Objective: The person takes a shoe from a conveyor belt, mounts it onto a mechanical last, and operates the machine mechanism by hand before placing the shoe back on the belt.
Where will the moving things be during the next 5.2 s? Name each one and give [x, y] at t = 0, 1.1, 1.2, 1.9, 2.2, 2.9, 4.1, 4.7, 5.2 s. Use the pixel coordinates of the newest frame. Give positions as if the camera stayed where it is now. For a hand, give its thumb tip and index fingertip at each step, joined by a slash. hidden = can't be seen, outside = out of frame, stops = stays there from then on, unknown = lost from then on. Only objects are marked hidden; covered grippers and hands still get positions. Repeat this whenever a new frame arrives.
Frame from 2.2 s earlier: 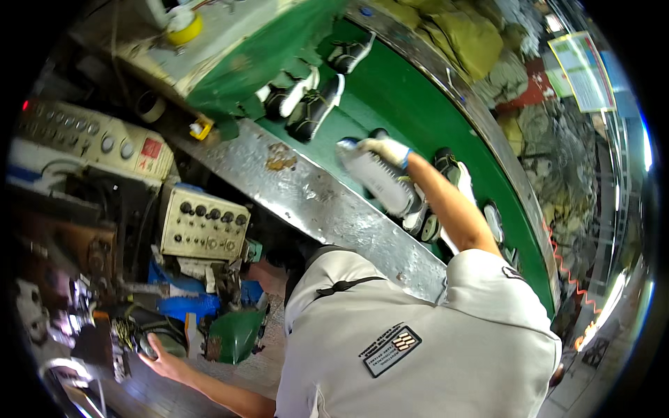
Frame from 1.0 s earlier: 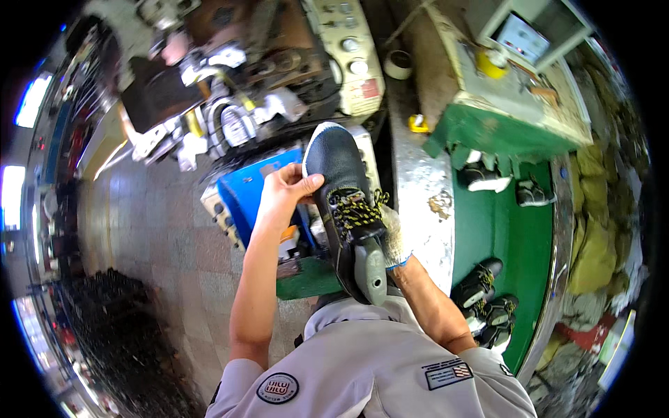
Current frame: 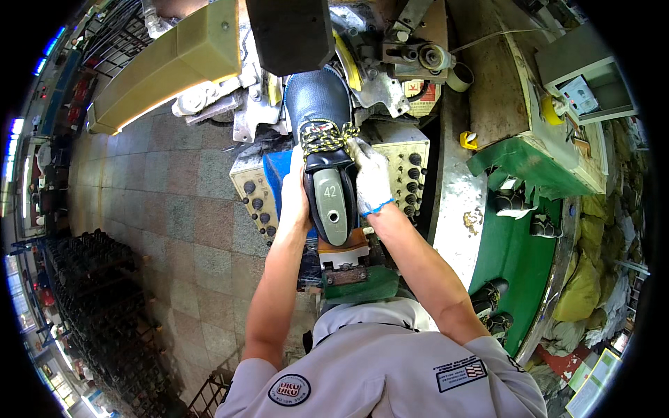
black lace-up shoe on last: hidden hidden hidden [294, 249] [340, 245] [493, 276] stops
black lace-up shoe on last: [325, 152] [321, 163] [321, 163] [321, 163] [321, 163] [321, 194] hidden hidden hidden
black lace-up shoe on last: [512, 205] [512, 205] [512, 205] [512, 205] [512, 205] [512, 205] [350, 181] [326, 156] [325, 153]
left hand: [294, 152]/[324, 152] [305, 175]/[314, 172] [321, 216]/[301, 206] [288, 281]/[281, 266] [304, 282]/[317, 276] [296, 187]/[270, 177] [306, 164]/[297, 149] [298, 162]/[320, 162] [299, 153]/[321, 157]
right hand: [350, 140]/[342, 137] [374, 152]/[366, 152] [404, 174]/[389, 168] [437, 222]/[421, 206] [389, 262]/[377, 222] [502, 225]/[503, 233] [384, 172]/[362, 160] [350, 145]/[341, 140] [351, 142]/[340, 140]

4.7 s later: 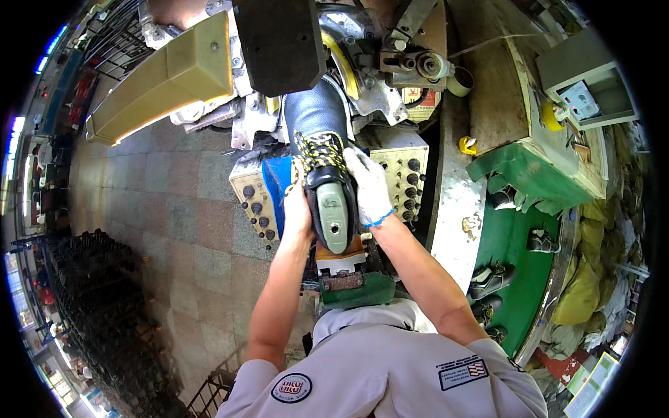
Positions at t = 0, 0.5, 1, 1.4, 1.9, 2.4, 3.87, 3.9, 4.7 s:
black lace-up shoe on last: hidden hidden hidden hidden [323, 240] [361, 258] [489, 287] stops
black lace-up shoe on last: [324, 162] [323, 159] [323, 164] [321, 175] [321, 175] [321, 175] [321, 175] [321, 176] hidden
black lace-up shoe on last: [503, 199] [503, 199] [503, 199] [503, 199] [503, 199] [503, 199] [504, 228] [496, 230] [331, 172]
left hand: [296, 167]/[318, 167] [297, 158]/[320, 163] [303, 162]/[321, 158] [317, 215]/[297, 202] [323, 256]/[315, 240] [339, 287]/[347, 273] [324, 210]/[317, 201] [345, 203]/[335, 190] [287, 158]/[268, 139]
right hand: [348, 151]/[339, 145] [350, 148]/[339, 146] [349, 152]/[339, 155] [408, 182]/[391, 169] [437, 220]/[425, 209] [419, 265]/[390, 234] [503, 249]/[483, 227] [501, 248]/[477, 227] [359, 160]/[348, 143]

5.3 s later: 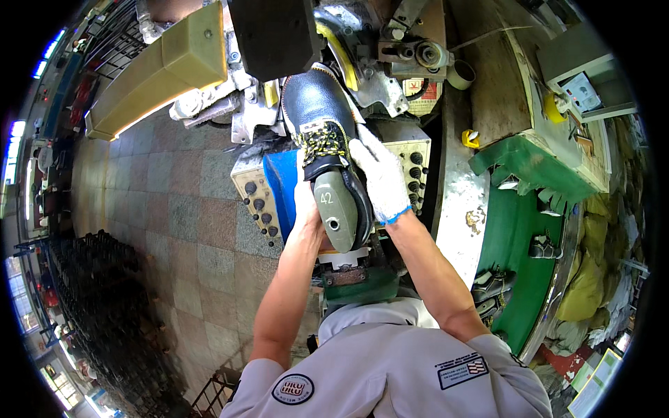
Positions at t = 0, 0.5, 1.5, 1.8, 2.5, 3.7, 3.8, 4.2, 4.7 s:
black lace-up shoe on last: hidden hidden hidden hidden [271, 250] [488, 295] stops
black lace-up shoe on last: [325, 155] [324, 153] [325, 159] [329, 179] [329, 179] hidden hidden hidden hidden
black lace-up shoe on last: [544, 248] [544, 248] [544, 248] [544, 248] [544, 248] [544, 248] [544, 248] [538, 257] [469, 237]
left hand: [298, 157]/[327, 151] [294, 147]/[328, 157] [294, 156]/[322, 157] [329, 255]/[308, 232] [258, 314]/[267, 282] [298, 161]/[286, 156] [291, 167]/[279, 162] [250, 205]/[244, 202] [479, 200]/[471, 190]
right hand: [354, 144]/[355, 127] [354, 145]/[343, 137] [358, 147]/[348, 146] [444, 203]/[432, 195] [419, 252]/[397, 222] [520, 279]/[519, 288] [530, 264]/[526, 276] [538, 260]/[537, 256] [491, 246]/[480, 231]

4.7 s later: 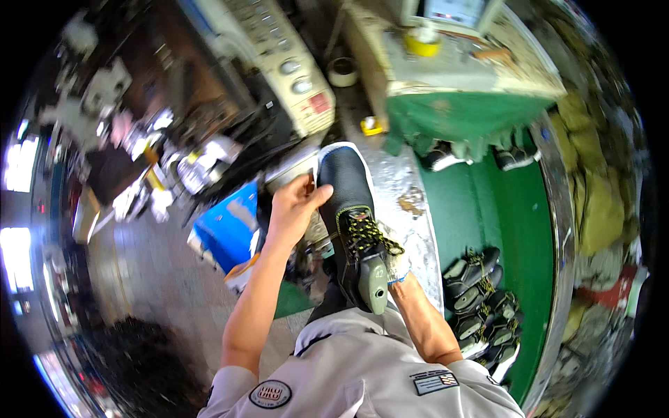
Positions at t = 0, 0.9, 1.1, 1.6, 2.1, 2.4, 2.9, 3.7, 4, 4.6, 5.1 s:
black lace-up shoe on last: hidden hidden hidden hidden hidden hidden hidden [279, 252] [248, 264] [306, 264] [479, 298]
black lace-up shoe on last: [355, 225] [214, 221] [202, 214] [198, 212] [193, 211] [197, 211] [199, 212] [201, 223] [201, 223] [201, 223] [213, 238]
left hand: [327, 188]/[325, 183] [182, 204]/[187, 199] [182, 206]/[186, 200] [193, 222]/[209, 212] [190, 222]/[207, 210] [195, 219]/[211, 210] [200, 218]/[215, 207] [279, 267]/[259, 252] [250, 291]/[231, 284] [262, 254]/[269, 236] [192, 229]/[166, 230]
right hand: [380, 225]/[362, 215] [235, 207]/[233, 203] [220, 198]/[224, 189] [215, 198]/[226, 186] [208, 191]/[220, 173] [217, 193]/[221, 195] [222, 193]/[226, 193] [331, 223]/[341, 213] [282, 242]/[293, 223] [312, 238]/[297, 235] [494, 265]/[490, 274]

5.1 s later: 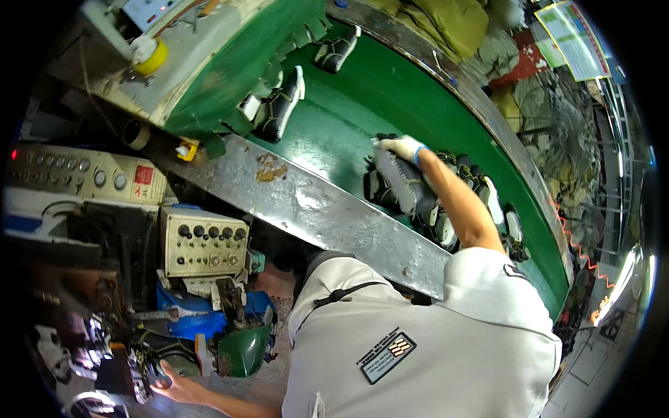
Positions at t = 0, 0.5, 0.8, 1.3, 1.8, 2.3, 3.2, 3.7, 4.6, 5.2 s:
black lace-up shoe on last: [400, 180] [392, 161] [392, 161] [392, 161] [392, 161] [392, 161] hidden hidden hidden hidden
black lace-up shoe on last: [167, 361] [189, 302] [189, 302] hidden hidden hidden hidden hidden [229, 344] [369, 161]
black lace-up shoe on last: [279, 106] [279, 109] [274, 118] [176, 328] [147, 368] [144, 366] [144, 373] [146, 381] [146, 381] [167, 361]
left hand: [158, 364]/[152, 381] [213, 392]/[212, 391] [217, 392]/[221, 392] [158, 313]/[162, 309] [148, 363]/[142, 358] [156, 356]/[157, 336] [159, 346]/[155, 332] [230, 312]/[214, 316] [198, 409]/[186, 395] [171, 359]/[166, 363]
right hand: [381, 147]/[387, 155] [278, 115]/[296, 114] [280, 125]/[279, 120] [192, 286]/[189, 286] [146, 335]/[147, 324] [142, 326]/[145, 319] [146, 317]/[149, 312] [215, 250]/[219, 240] [197, 398]/[173, 377] [317, 143]/[334, 137]

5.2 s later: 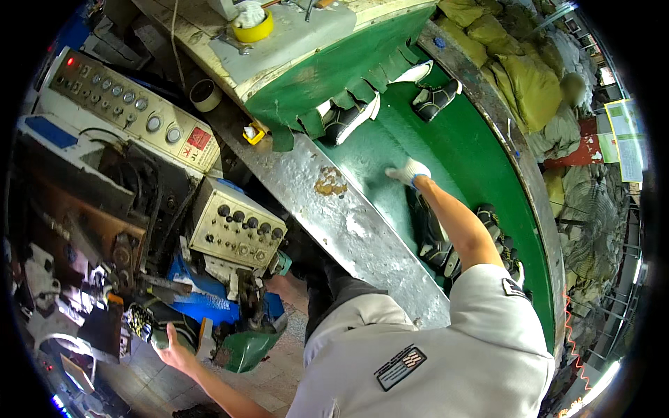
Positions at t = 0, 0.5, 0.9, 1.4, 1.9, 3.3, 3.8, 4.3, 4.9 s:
black lace-up shoe on last: [162, 326] [204, 329] [204, 329] [204, 329] [204, 329] [204, 329] [202, 373] [289, 275] [449, 223]
black lace-up shoe on last: [350, 117] [355, 134] [239, 262] [169, 314] [151, 306] [159, 323] [159, 323] [159, 323] hidden
left hand: [167, 325]/[158, 325] [194, 358]/[192, 359] [186, 267]/[188, 250] [146, 312]/[146, 306] [152, 315]/[160, 298] [260, 316]/[232, 313] [216, 390]/[214, 371] [166, 350]/[163, 344] [168, 325]/[168, 326]
right hand: [387, 173]/[403, 173] [356, 143]/[352, 139] [265, 246]/[251, 251] [173, 297]/[172, 283] [157, 289]/[156, 279] [237, 260]/[244, 243] [205, 324]/[204, 295] [281, 246]/[274, 237] [448, 178]/[457, 181]

